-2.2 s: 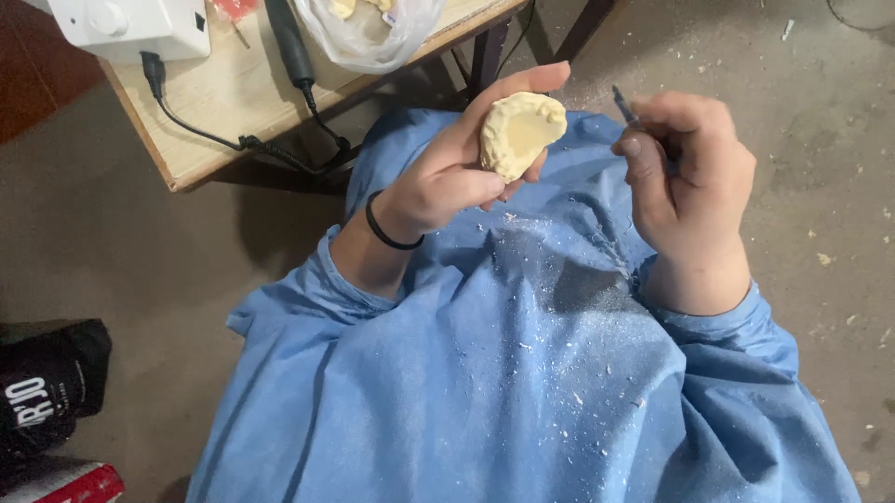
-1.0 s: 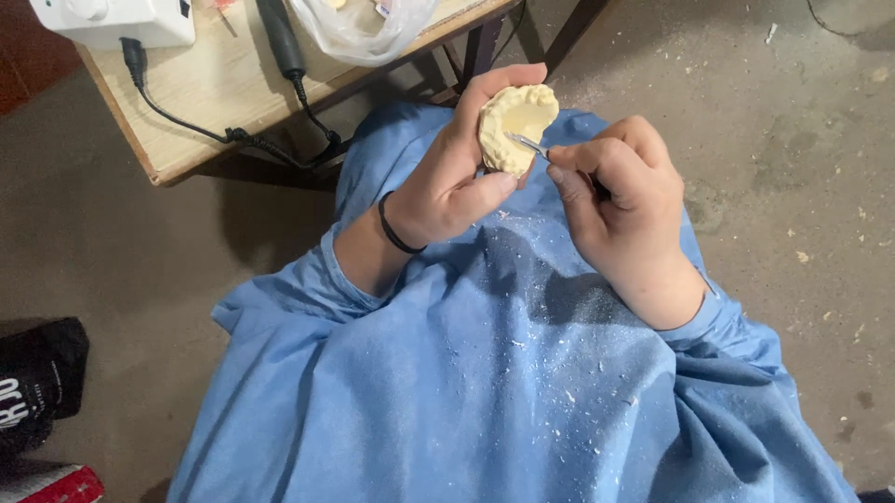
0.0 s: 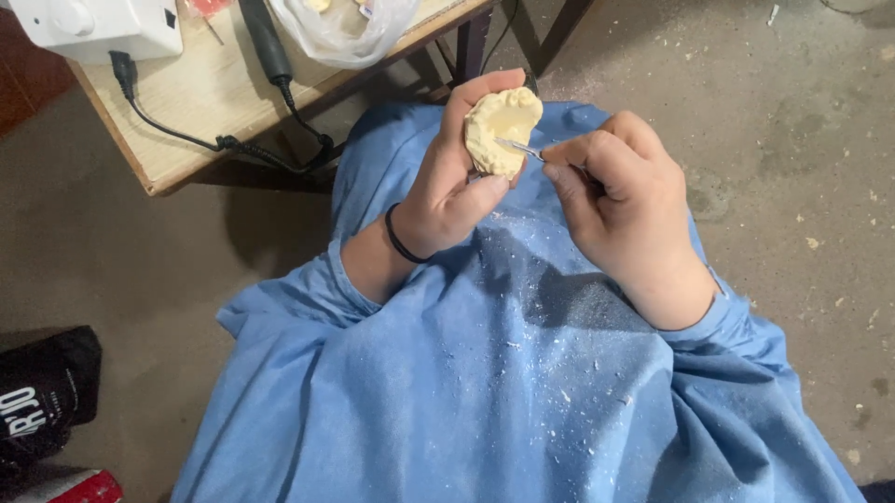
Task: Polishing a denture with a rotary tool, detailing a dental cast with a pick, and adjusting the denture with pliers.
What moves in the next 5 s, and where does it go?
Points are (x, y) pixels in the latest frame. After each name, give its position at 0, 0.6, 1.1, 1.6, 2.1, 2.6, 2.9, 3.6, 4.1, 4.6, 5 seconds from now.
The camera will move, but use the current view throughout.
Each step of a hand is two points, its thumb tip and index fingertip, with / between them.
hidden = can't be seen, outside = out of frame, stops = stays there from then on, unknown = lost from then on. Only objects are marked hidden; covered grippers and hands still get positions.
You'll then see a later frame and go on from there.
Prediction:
yellow dental cast with solid palate: (501, 131) (498, 122) (500, 131) (504, 124) (509, 111) (504, 102) (497, 101) (497, 107) (499, 111) (532, 139) (532, 142)
metal carving pick: (530, 151) (520, 135) (530, 135) (550, 130) (531, 137) (527, 132) (541, 130) (552, 126) (570, 115) (611, 140) (604, 140)
left hand: (506, 171)/(519, 80) (505, 167)/(513, 73) (502, 174)/(526, 87) (510, 165)/(518, 75) (503, 154)/(512, 65) (504, 146)/(506, 59) (503, 143)/(497, 57) (499, 147)/(497, 62) (490, 149)/(501, 69) (529, 171)/(546, 91) (534, 154)/(542, 119)
right hand: (553, 160)/(554, 158) (542, 149)/(545, 145) (559, 143)/(554, 143) (568, 138)/(566, 135) (555, 147)/(557, 140) (555, 139)/(556, 136) (561, 139)/(563, 133) (567, 132)/(572, 131) (584, 125)/(587, 127) (543, 151)/(558, 113) (570, 170)/(591, 117)

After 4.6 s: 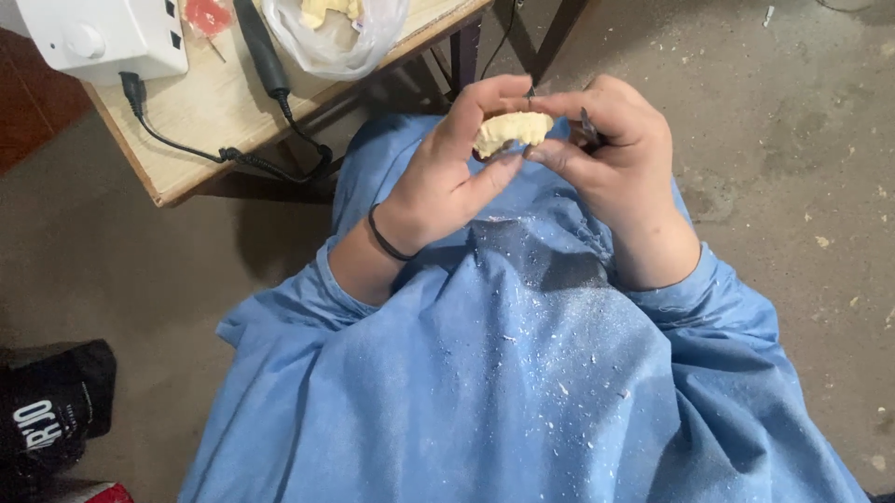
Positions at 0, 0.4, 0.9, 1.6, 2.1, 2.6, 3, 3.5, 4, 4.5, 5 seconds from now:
yellow dental cast with solid palate: (513, 131) (509, 132) (500, 129) (499, 143) (500, 148) (495, 148) (487, 142) (486, 141) (401, 60) (328, 0) outside
metal carving pick: (589, 130) (581, 129) (543, 133) (576, 147) (570, 149) (564, 152) (561, 157) (558, 156) (572, 125) (554, 125) (547, 131)
left hand: (511, 163)/(522, 84) (512, 144)/(518, 110) (503, 140)/(504, 105) (506, 143)/(503, 123) (505, 138)/(503, 120) (499, 139)/(499, 120) (505, 146)/(493, 120) (507, 146)/(493, 125) (381, 73)/(385, 23) (310, 24)/outside outside
right hand: (525, 144)/(537, 107) (549, 159)/(568, 109) (554, 134)/(584, 147) (533, 153)/(534, 117) (524, 150)/(524, 117) (521, 153)/(516, 126) (522, 158)/(516, 143) (522, 157)/(515, 141) (567, 137)/(539, 102) (548, 135)/(523, 108) (531, 138)/(511, 115)

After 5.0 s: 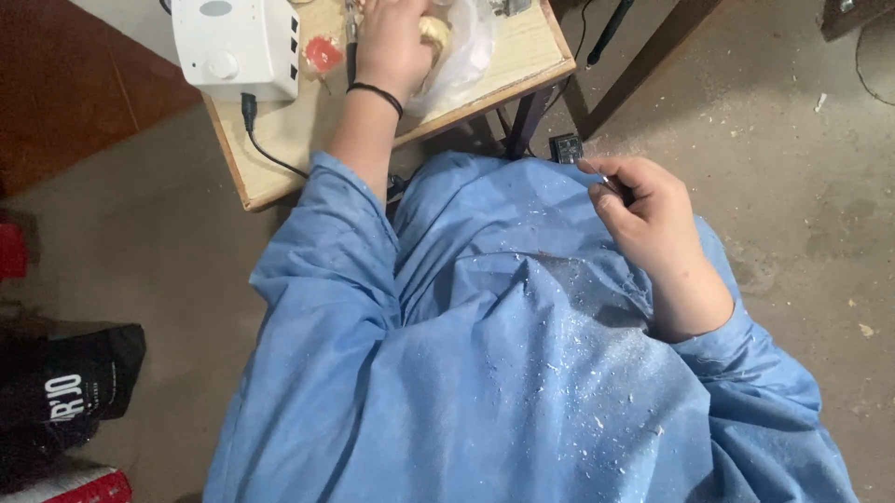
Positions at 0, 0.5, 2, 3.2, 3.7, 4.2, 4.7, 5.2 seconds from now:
yellow dental cast with solid palate: (435, 38) (412, 77) stops
yellow horseshoe-shaped dental cast: hidden (396, 19) (596, 202) (589, 202) (586, 187) (582, 187) (582, 201) (589, 204)
metal carving pick: (615, 186) (614, 187) (629, 202) (617, 198) (613, 178) (634, 180) (670, 191) (695, 222)
left hand: (417, 40)/(426, 14) (410, 5)/outside (599, 253)/(618, 165) (591, 247)/(604, 166) (591, 232)/(590, 153) (596, 242)/(588, 144) (593, 247)/(590, 154) (602, 240)/(601, 139)
right hand: (599, 190)/(583, 167) (590, 187)/(582, 170) (647, 206)/(674, 224) (631, 198)/(666, 223) (626, 184)/(651, 206) (651, 185)/(669, 199) (645, 199)/(647, 181) (639, 214)/(651, 194)

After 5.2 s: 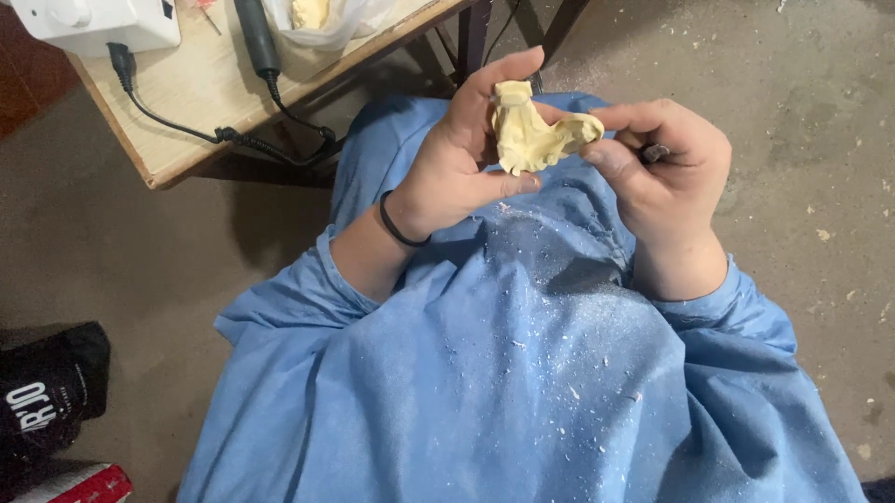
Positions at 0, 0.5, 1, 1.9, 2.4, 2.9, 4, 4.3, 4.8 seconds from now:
yellow horseshoe-shaped dental cast: (531, 142) (537, 148) (535, 152) (523, 133) (529, 146) (529, 150) (524, 133) (519, 127) (515, 128)
metal carving pick: (649, 151) (658, 148) (642, 152) (588, 137) (573, 145) (565, 154) (557, 138) (547, 137) (545, 135)
left hand: (549, 183)/(535, 61) (546, 190)/(532, 70) (515, 192)/(537, 88) (547, 165)/(504, 91) (547, 191)/(501, 115) (547, 192)/(502, 123) (545, 169)/(496, 115) (543, 158)/(489, 113) (543, 158)/(486, 113)
right hand: (587, 149)/(600, 124) (594, 140)/(604, 123) (594, 140)/(595, 149) (603, 138)/(591, 142) (545, 175)/(605, 175) (549, 170)/(581, 193) (551, 154)/(574, 170) (542, 143)/(573, 169) (542, 142)/(571, 169)

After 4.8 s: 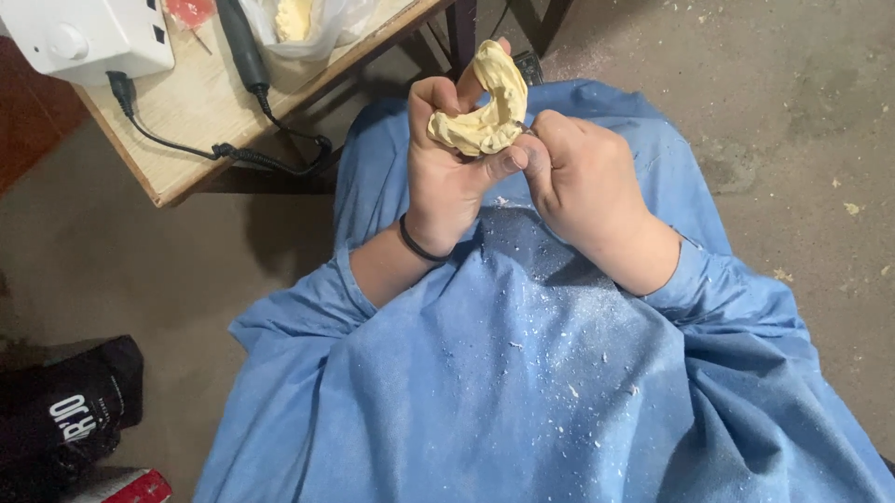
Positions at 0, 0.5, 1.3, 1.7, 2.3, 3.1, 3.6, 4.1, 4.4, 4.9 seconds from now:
metal carving pick: (526, 130) (538, 131) (532, 136) (535, 134) (540, 130) (517, 138) (510, 132) (585, 96) (576, 111) (580, 102)
left hand: (520, 154)/(461, 113) (529, 169)/(455, 124) (528, 167)/(465, 132) (521, 157)/(462, 132) (478, 145)/(468, 141) (479, 153)/(490, 71) (485, 154)/(479, 105) (498, 158)/(454, 91) (498, 175)/(458, 101) (519, 184)/(454, 115)
right hand: (523, 137)/(556, 162) (523, 148)/(575, 154) (523, 145)/(575, 156) (524, 141)/(574, 146) (582, 133)/(573, 129) (564, 130)/(542, 143) (572, 137)/(530, 134) (599, 113)/(587, 100) (588, 122)/(599, 95) (596, 116)/(603, 102)

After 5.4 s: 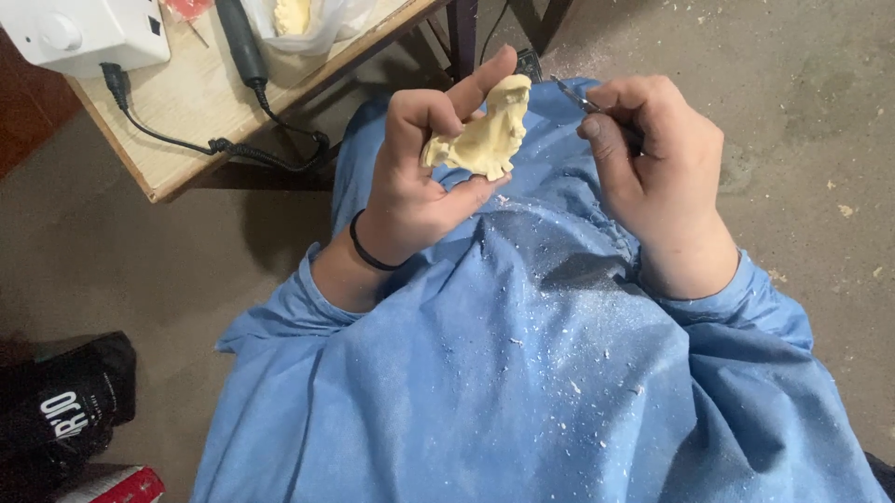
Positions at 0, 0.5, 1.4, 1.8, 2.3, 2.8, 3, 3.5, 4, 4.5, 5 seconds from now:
yellow horseshoe-shaped dental cast: (488, 140) (504, 123) (508, 151) (497, 139) (499, 142) (497, 146) (496, 147) (493, 138) (511, 149) (515, 131) (486, 130)
metal carving pick: (582, 102) (580, 119) (570, 137) (533, 145) (519, 152) (520, 156) (519, 157) (516, 150) (585, 104) (587, 115) (557, 116)
left hand: (512, 167)/(455, 136) (513, 148)/(474, 137) (517, 182)/(520, 99) (489, 157)/(512, 82) (494, 169)/(524, 84) (489, 184)/(517, 91) (487, 183)/(515, 92) (483, 174)/(505, 81) (507, 181)/(527, 86) (535, 166)/(501, 51) (488, 175)/(498, 56)
right hand: (594, 116)/(601, 101) (539, 150)/(539, 115) (542, 146)/(567, 166) (553, 138)/(571, 140) (531, 147)/(571, 153) (526, 151)/(577, 161) (530, 149)/(577, 162) (528, 141)/(580, 155) (550, 119)/(558, 50) (565, 111)/(594, 127) (594, 118)/(596, 114)

